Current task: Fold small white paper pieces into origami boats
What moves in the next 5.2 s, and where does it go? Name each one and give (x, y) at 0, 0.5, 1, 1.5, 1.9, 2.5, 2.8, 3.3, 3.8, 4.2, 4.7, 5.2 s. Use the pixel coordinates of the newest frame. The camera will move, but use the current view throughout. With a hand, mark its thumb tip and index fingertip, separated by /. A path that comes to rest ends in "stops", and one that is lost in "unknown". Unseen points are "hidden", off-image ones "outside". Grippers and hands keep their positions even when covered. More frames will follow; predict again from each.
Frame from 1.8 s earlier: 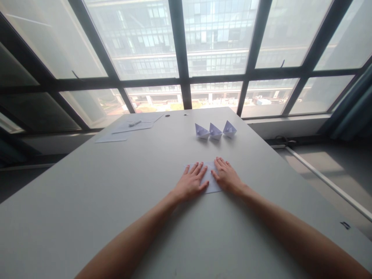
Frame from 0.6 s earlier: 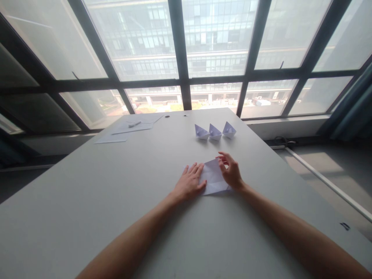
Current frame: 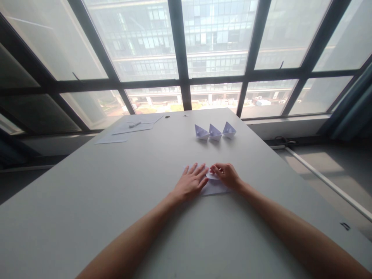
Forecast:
white origami paper: (210, 181) (211, 179) (208, 181) (209, 181) (209, 183) (211, 182) (211, 182) (209, 183) (204, 184) (201, 177) (204, 179) (209, 179)
left hand: (208, 180)/(209, 169) (208, 181)/(207, 167) (208, 180)/(207, 166) (208, 182)/(207, 167) (208, 183)/(210, 169) (208, 184)/(205, 168) (208, 184)/(206, 168) (208, 185)/(209, 169) (203, 177)/(200, 166) (194, 171)/(190, 161) (201, 172)/(202, 160) (205, 176)/(208, 177)
right hand: (212, 166)/(210, 172) (221, 168)/(215, 161) (208, 177)/(204, 165) (211, 176)/(204, 166) (210, 176)/(205, 161) (217, 172)/(217, 161) (219, 172)/(216, 160) (212, 174)/(206, 161) (209, 181)/(200, 172) (211, 176)/(205, 167) stops

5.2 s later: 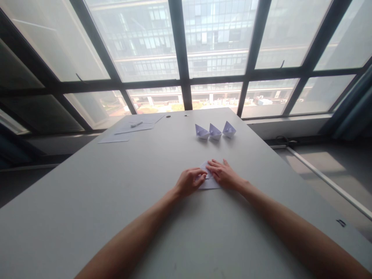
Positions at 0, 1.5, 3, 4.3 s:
left hand: (205, 174)/(208, 176) (206, 176)/(209, 169) (210, 187)/(211, 168) (208, 187)/(211, 170)
right hand: (213, 173)/(205, 168) (210, 180)/(204, 178) (214, 171)/(209, 168) (214, 171)/(208, 170)

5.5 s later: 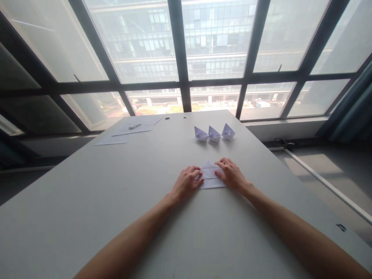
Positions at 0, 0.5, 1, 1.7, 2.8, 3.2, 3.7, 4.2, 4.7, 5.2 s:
white origami paper: (210, 177) (209, 176) (208, 173) (206, 163) (204, 168) (205, 168) (206, 171) (207, 173) (207, 171) (206, 166)
left hand: (203, 179)/(204, 176) (205, 186)/(208, 172) (204, 182)/(207, 172) (196, 171)/(202, 167) (205, 181)/(199, 168) (201, 178)/(198, 168) (198, 176)/(200, 171) (198, 178)/(198, 173) (197, 178)/(196, 166) (192, 171)/(190, 169)
right hand: (216, 171)/(215, 167) (217, 184)/(210, 173) (216, 180)/(211, 172) (222, 167)/(212, 166) (209, 180)/(206, 169) (212, 176)/(209, 173) (215, 173)/(217, 167) (215, 176)/(220, 173) (216, 175)/(220, 177) (216, 168)/(218, 171)

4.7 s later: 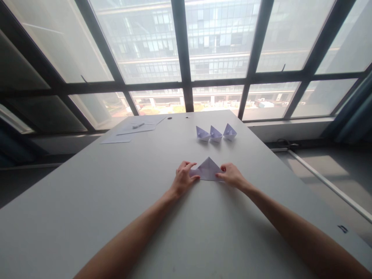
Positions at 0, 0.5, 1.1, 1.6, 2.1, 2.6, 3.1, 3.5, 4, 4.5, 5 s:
white origami paper: (208, 170) (207, 165) (208, 163) (208, 164) (208, 164) (204, 159) stops
left hand: (199, 176)/(197, 164) (193, 169)/(191, 168) (194, 171)/(195, 171) (192, 166)/(191, 165) (194, 167)/(195, 169) (191, 165)/(192, 168) stops
right hand: (217, 174)/(221, 176) (217, 167)/(220, 170) (217, 166)/(221, 170) (217, 167)/(220, 170) (217, 166)/(219, 169) (222, 159)/(226, 157) (223, 158)/(221, 160) (218, 165)/(217, 166) (216, 169)/(214, 169) (223, 158)/(227, 157) (222, 160)/(221, 160)

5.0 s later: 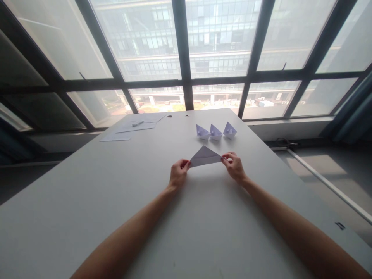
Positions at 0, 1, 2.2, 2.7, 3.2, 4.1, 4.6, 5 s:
white origami paper: (205, 157) (206, 164) (204, 166) (204, 167) (205, 165) (207, 169) (206, 172) (205, 175)
left hand: (191, 162)/(191, 164) (192, 168)/(195, 169) (202, 175)/(198, 173) (201, 174)/(196, 173) (201, 172)/(196, 171) (197, 167)/(200, 167) (205, 176)/(209, 169) (203, 176)/(207, 167)
right hand: (221, 158)/(220, 158) (224, 165)/(220, 164) (213, 172)/(214, 173) (210, 176)/(209, 169) (215, 168)/(212, 165) (217, 168)/(209, 168) (208, 177)/(204, 175) (206, 183)/(203, 179)

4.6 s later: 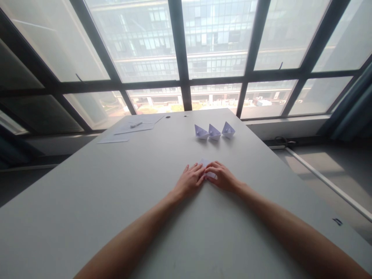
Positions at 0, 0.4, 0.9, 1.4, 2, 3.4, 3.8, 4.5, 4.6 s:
left hand: (205, 176)/(208, 168) (202, 176)/(206, 167) (204, 178)/(204, 165) (203, 177)/(207, 168) (203, 177)/(206, 168) (202, 179)/(205, 169) (201, 180)/(205, 168) (197, 176)/(202, 175) (197, 178)/(202, 174)
right hand: (207, 177)/(204, 175) (206, 183)/(202, 179) (204, 180)/(199, 170) (208, 178)/(203, 170) (208, 178)/(202, 168) (207, 179)/(202, 169) (208, 178)/(201, 169) (213, 171)/(210, 171) (214, 171)/(210, 172)

